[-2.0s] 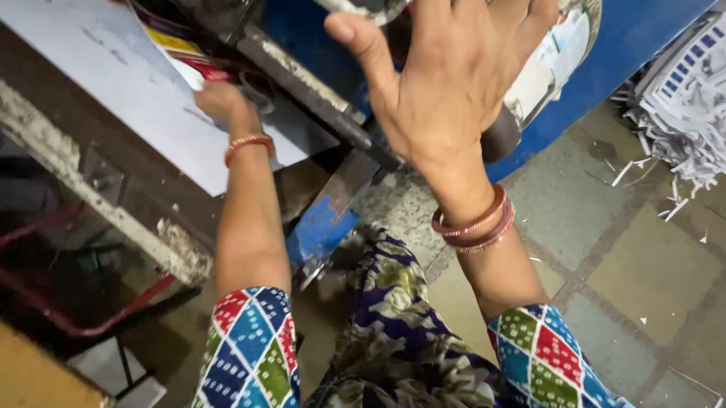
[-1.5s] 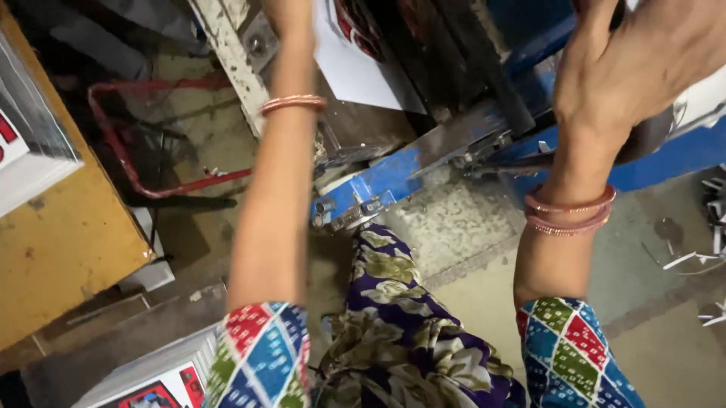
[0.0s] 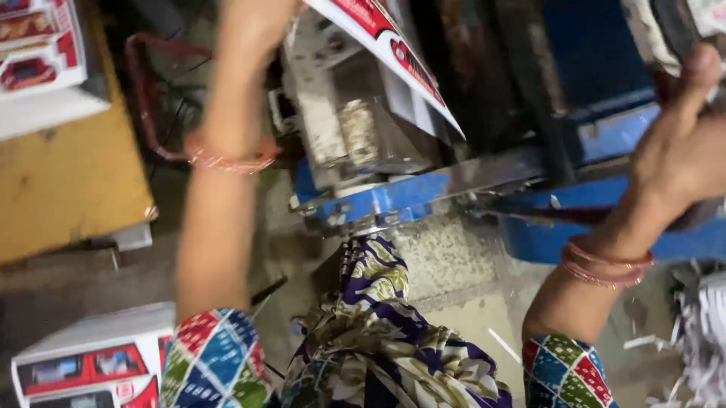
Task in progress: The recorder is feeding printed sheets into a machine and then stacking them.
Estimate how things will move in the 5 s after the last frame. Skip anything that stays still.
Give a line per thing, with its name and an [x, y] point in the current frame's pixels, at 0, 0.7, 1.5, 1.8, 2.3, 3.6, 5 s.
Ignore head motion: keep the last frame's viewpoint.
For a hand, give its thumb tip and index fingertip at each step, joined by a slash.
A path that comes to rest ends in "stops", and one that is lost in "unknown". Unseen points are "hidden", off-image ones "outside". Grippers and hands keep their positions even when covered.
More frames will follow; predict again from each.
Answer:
red jeep sticker sheet: hidden [169, 395] outside outside outside outside outside
right hand: [693, 58]/[707, 51] [206, 284]/[195, 265] [221, 338]/[170, 314] [221, 344]/[159, 329] [209, 333]/[182, 315] outside [282, 304]/[284, 300]

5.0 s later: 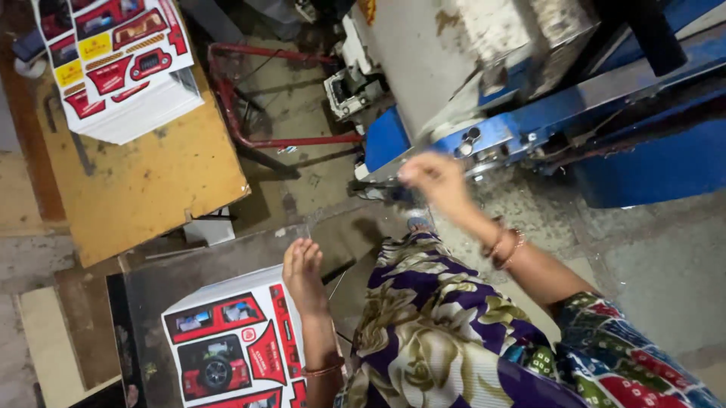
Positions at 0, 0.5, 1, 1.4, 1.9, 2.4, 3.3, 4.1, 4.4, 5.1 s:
red jeep sticker sheet: hidden [401, 8] [372, 45] [372, 45] [330, 163] [291, 276] [265, 375] [276, 367] stops
left hand: [298, 251]/[299, 240] [332, 217]/[332, 210] [296, 267]/[295, 257] [287, 300]/[289, 289] [283, 322]/[280, 314] [290, 345]/[259, 337] outside outside/[260, 363] [315, 318]/[317, 283] [347, 231]/[346, 224]
right hand: [407, 174]/[406, 173] [390, 68]/[394, 33] [473, 84]/[480, 47] [430, 130]/[442, 108] [465, 25]/[451, 0] [274, 339]/[248, 316] [329, 288]/[280, 268] [303, 394]/[279, 371] [340, 299]/[335, 300] [534, 74]/[526, 81]

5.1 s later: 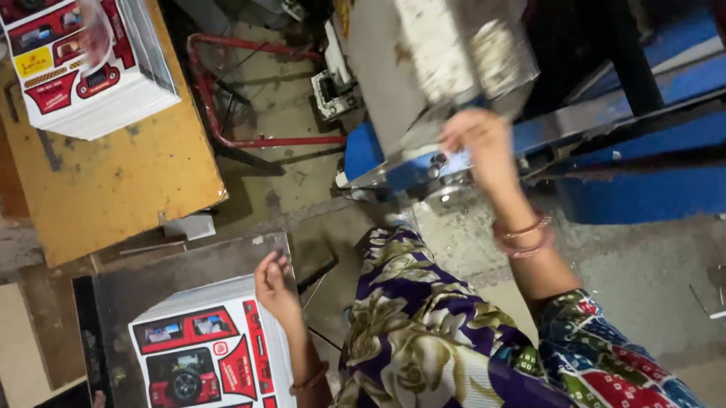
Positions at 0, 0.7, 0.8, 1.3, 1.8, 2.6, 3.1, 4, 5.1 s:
red jeep sticker sheet: hidden hidden [339, 69] outside outside outside stops
red jeep sticker sheet: hidden [341, 57] [341, 57] hidden hidden hidden [286, 184] outside outside
left hand: [272, 264]/[273, 255] [261, 371]/[258, 364] [252, 367]/[241, 358] outside outside [202, 398]/[187, 402] [291, 269]/[293, 264] outside [323, 323]/[315, 309]

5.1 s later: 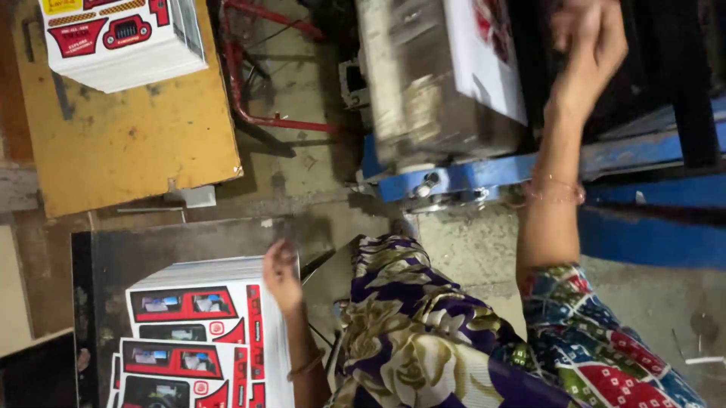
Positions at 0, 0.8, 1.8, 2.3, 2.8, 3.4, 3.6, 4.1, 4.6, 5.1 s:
red jeep sticker sheet: [491, 25] [169, 392] outside [185, 392] [195, 375] [201, 375] [203, 376] [205, 385] [178, 381] [178, 381]
red jeep sticker sheet: hidden hidden hidden hidden hidden [361, 157] hidden hidden hidden [445, 70]
left hand: [285, 257]/[280, 243] outside outside outside outside outside outside outside [230, 307]/[222, 296] [300, 252]/[296, 239]
right hand: [570, 17]/[556, 18] [278, 301]/[265, 293] [248, 364]/[232, 351] [249, 275]/[244, 245] [295, 292]/[244, 262] [290, 280]/[258, 253] [286, 276]/[261, 253] [282, 286]/[268, 268] [359, 239]/[352, 237] [437, 67]/[439, 56]

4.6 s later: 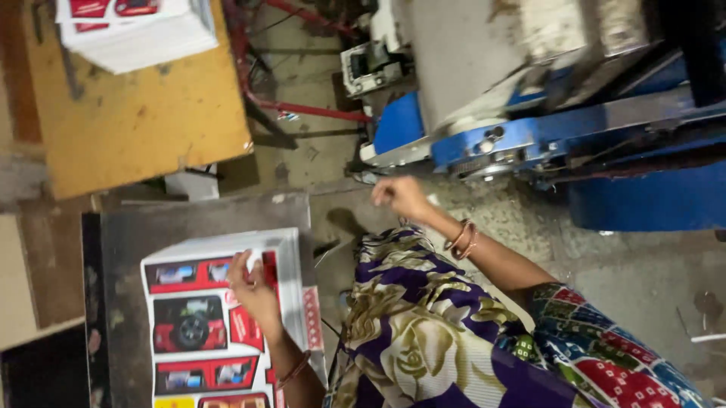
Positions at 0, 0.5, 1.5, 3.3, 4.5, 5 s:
red jeep sticker sheet: hidden [468, 2] [204, 393] [177, 397] hidden hidden
red jeep sticker sheet: hidden hidden hidden [232, 171] outside [202, 385]
left hand: [255, 267]/[246, 255] [322, 213]/[316, 201] outside [283, 247]/[279, 240] outside [248, 297]/[234, 291]
right hand: [381, 195]/[374, 193] [458, 6]/outside [277, 344]/[236, 323] [296, 283]/[281, 272] [297, 280]/[267, 254] [393, 190]/[391, 189]

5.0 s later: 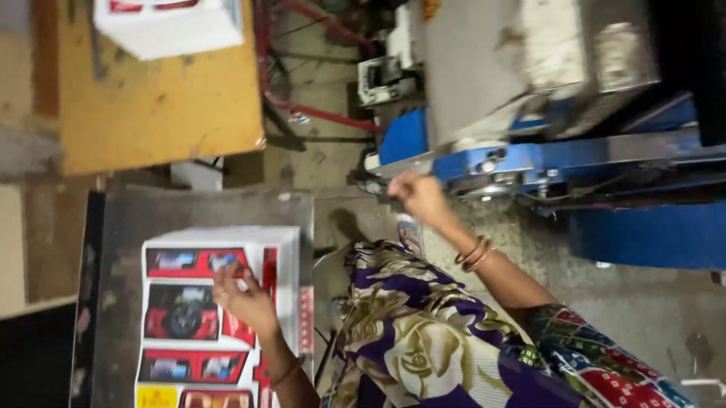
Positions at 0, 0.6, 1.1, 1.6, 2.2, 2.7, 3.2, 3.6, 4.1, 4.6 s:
red jeep sticker sheet: hidden [368, 50] [164, 359] outside [230, 359] [250, 330] stops
red jeep sticker sheet: hidden hidden [380, 87] hidden hidden hidden outside [314, 44] [266, 305] [248, 349]
left hand: [244, 274]/[232, 266] [322, 226]/[314, 212] outside outside outside [304, 255]/[293, 244] [333, 274]/[319, 260] [291, 298]/[260, 280] outside outside
right hand: [399, 186]/[396, 185] [342, 136]/[363, 101] [274, 312]/[260, 297] [302, 313]/[261, 276] [323, 278]/[311, 254] [638, 57]/[610, 83] [500, 14]/[517, 10] [381, 101]/[383, 87] outside/[280, 404] [310, 330]/[269, 308]

